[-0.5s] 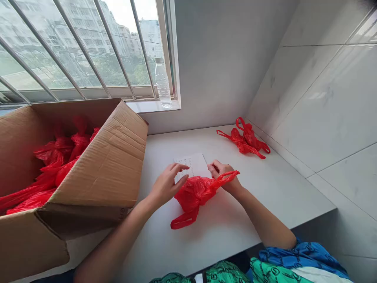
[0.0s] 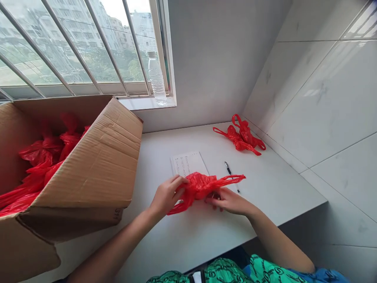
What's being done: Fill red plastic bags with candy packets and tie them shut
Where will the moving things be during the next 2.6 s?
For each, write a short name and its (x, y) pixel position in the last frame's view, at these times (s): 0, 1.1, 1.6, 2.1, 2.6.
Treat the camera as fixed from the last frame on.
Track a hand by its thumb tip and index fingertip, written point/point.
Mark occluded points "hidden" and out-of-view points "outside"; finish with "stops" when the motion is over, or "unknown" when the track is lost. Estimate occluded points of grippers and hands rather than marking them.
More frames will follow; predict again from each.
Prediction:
filled red plastic bag: (199, 187) (189, 186) stops
left hand: (183, 185)/(188, 187) (186, 178)/(187, 166) (190, 187)/(190, 169) stops
right hand: (210, 200)/(210, 202) (193, 176)/(192, 165) (189, 184)/(192, 165) stops

